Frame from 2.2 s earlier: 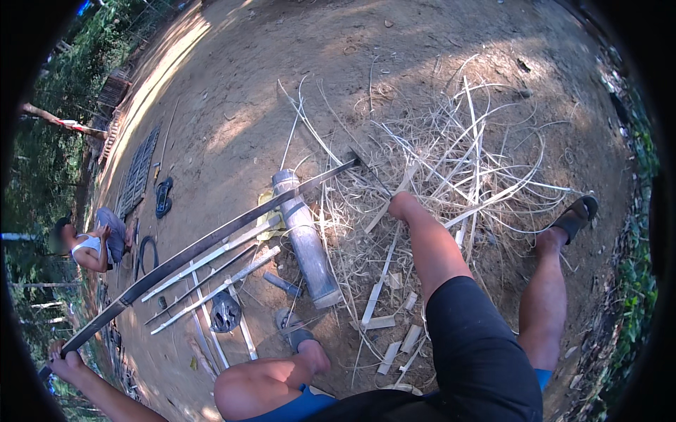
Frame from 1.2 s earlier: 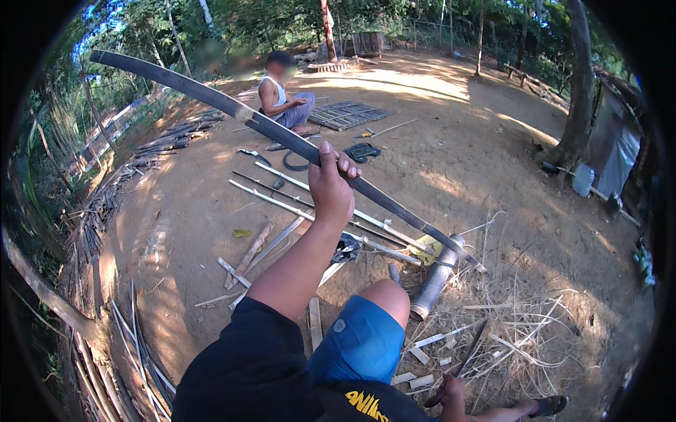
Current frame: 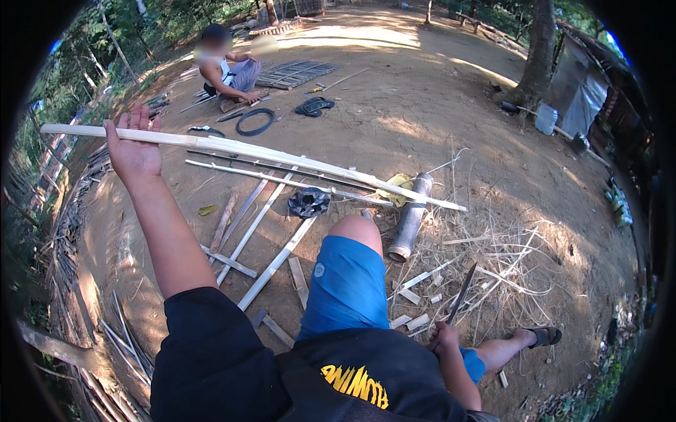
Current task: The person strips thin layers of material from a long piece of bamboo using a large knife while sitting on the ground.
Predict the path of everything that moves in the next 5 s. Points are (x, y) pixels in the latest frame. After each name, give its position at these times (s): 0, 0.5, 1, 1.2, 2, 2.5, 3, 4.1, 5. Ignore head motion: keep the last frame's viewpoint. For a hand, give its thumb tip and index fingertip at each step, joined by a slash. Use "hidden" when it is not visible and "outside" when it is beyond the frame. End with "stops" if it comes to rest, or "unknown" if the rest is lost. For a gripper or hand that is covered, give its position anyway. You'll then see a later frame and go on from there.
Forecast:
long bamboo strip: (283, 158) (247, 135) (356, 179) (368, 196) (382, 207) (391, 206) (388, 200) (379, 196) (389, 192)
large machete knife: (458, 299) (446, 286) (469, 244) (440, 207) (425, 199) (408, 197) (378, 191) (436, 205) (475, 244)
left hand: (107, 125)/(130, 113) (66, 158)/(91, 144) (115, 228)/(164, 198) (117, 265)/(164, 227) (124, 272)/(169, 243) (130, 285)/(162, 251) (122, 276)/(157, 247) (116, 214)/(174, 213) (135, 236)/(184, 217)
right hand: (437, 322)/(438, 326) (428, 317)/(431, 320) (438, 293)/(450, 283) (423, 268)/(435, 258) (424, 255)/(427, 247) (412, 259)/(417, 254) (408, 256)/(412, 247) (430, 241)/(433, 235) (454, 274)/(459, 273)

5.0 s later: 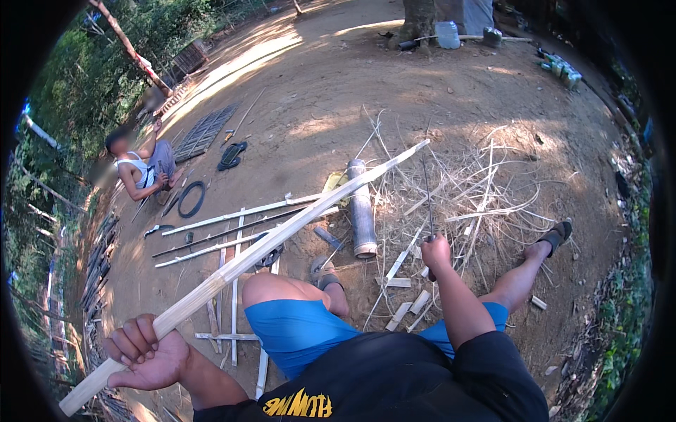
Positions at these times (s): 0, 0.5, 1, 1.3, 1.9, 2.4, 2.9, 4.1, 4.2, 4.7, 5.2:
long bamboo strip: (269, 242) (248, 260) (270, 280) (286, 292) (305, 286) (303, 283) (292, 250) (309, 241) (319, 240) (316, 245) (310, 245)
large machete knife: (429, 203) (396, 222) (314, 231) (361, 213) (362, 216) (387, 209) (337, 194) (325, 193) (380, 185) (345, 204) (337, 204)
left hand: (109, 388)/(127, 362) (182, 308)/(194, 263) (200, 334)/(245, 298) (204, 358)/(247, 330) (219, 367)/(258, 340) (207, 367)/(247, 348) (166, 332)/(208, 320) (171, 406)/(186, 359) (177, 405)/(189, 360) (183, 408)/(192, 365) (179, 414)/(191, 366)
right hand: (424, 243)/(429, 239) (406, 280)/(409, 275) (362, 292)/(366, 277) (379, 264)/(383, 253) (382, 268)/(386, 261) (394, 252)/(397, 244) (369, 246)/(370, 234) (373, 244)/(375, 234) (390, 238)/(393, 231) (372, 261)/(373, 248) (370, 263)/(373, 250)

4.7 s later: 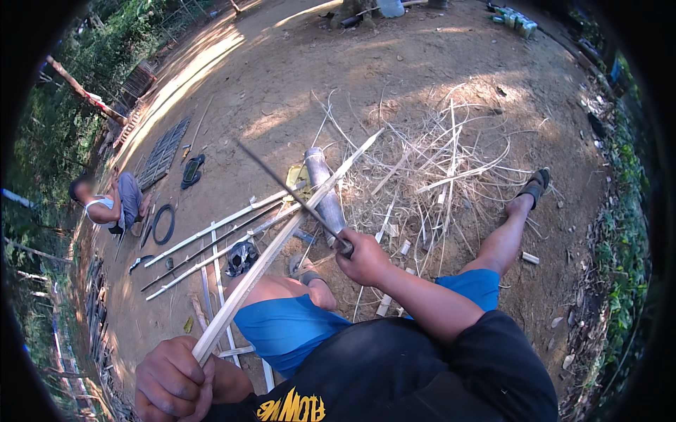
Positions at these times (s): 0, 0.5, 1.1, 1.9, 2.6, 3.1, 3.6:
long bamboo strip: (261, 266) (256, 266) (254, 259) (255, 206) (253, 188) (253, 181) (253, 175)
large machete knife: (300, 202) (292, 204) (295, 216) (347, 171) (326, 165) (315, 152) (299, 162)
left hand: outside/(176, 408) outside/(177, 408) outside/(163, 398) (98, 400)/(105, 357) (48, 337)/(71, 322) unknown
right hand: (341, 255)/(339, 241) (339, 257)/(340, 243) (349, 249)/(352, 239) (363, 202)/(363, 199) (355, 195)/(354, 189) (350, 183)/(349, 180) (345, 181)/(343, 179)

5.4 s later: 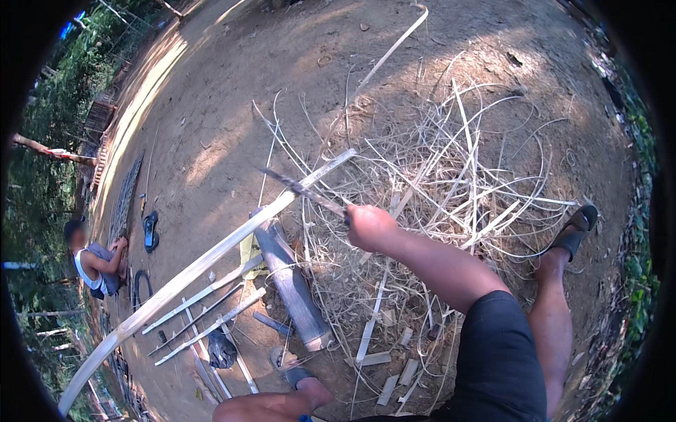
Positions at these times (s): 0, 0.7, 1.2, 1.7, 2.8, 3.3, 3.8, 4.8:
long bamboo strip: (199, 266) hidden hidden (170, 319) hidden hidden hidden hidden
large machete knife: (315, 196) (377, 167) (376, 168) (465, 138) outside hidden hidden outside
right hand: (358, 225)/(354, 220) (403, 196)/(403, 196) (398, 194)/(400, 194) (432, 175)/(437, 169) outside outside unknown

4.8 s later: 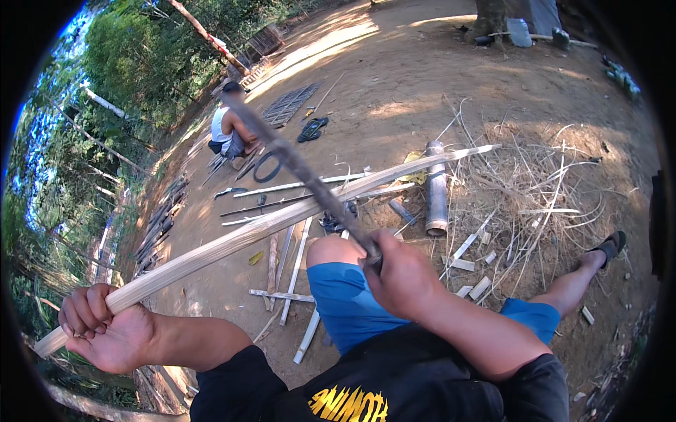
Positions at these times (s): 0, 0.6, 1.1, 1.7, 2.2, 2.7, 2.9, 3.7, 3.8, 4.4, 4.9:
long bamboo strip: (275, 222) (302, 209) (310, 198) (306, 203) (322, 195) (327, 199) (327, 188) (307, 197) (307, 196) (347, 243) (360, 235)
large machete knife: (312, 181) (322, 194) (359, 188) (331, 191) (385, 176) (452, 172) (479, 183) (475, 200) (478, 200) (373, 203) (433, 187)
left hand: (63, 342)/(80, 336) (62, 338)/(78, 333) (62, 326)/(84, 323) (63, 322)/(83, 320) (63, 318)/(78, 312) (68, 322)/(87, 316) (73, 303)/(89, 295) (190, 255)/(205, 224) (188, 257)/(210, 225) (222, 335)/(259, 319) (226, 330)/(258, 318)
right hand: (370, 263)/(379, 249) (386, 269)/(391, 243) (397, 265)/(405, 243) (395, 256)/(399, 235) (420, 235)/(423, 221) (453, 217)/(458, 208) (469, 222)/(472, 220) (479, 258)/(486, 246) (480, 259)/(486, 247) (421, 270)/(422, 257) (444, 255)/(448, 247)

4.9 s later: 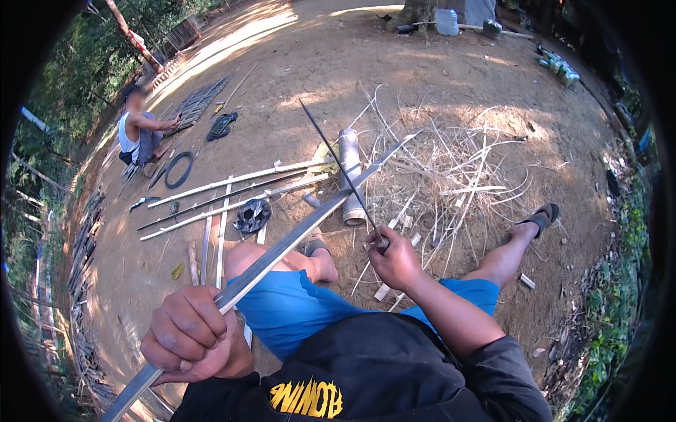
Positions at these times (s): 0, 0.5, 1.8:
long bamboo strip: (272, 256) (272, 253) (290, 200)
large machete knife: (349, 181) (295, 213) (370, 167)
left hand: (161, 392)/(188, 367) (158, 386)/(183, 362) (121, 342)/(145, 321)
right hand: (369, 251)/(372, 242) (358, 267)/(359, 255) (394, 212)/(394, 205)

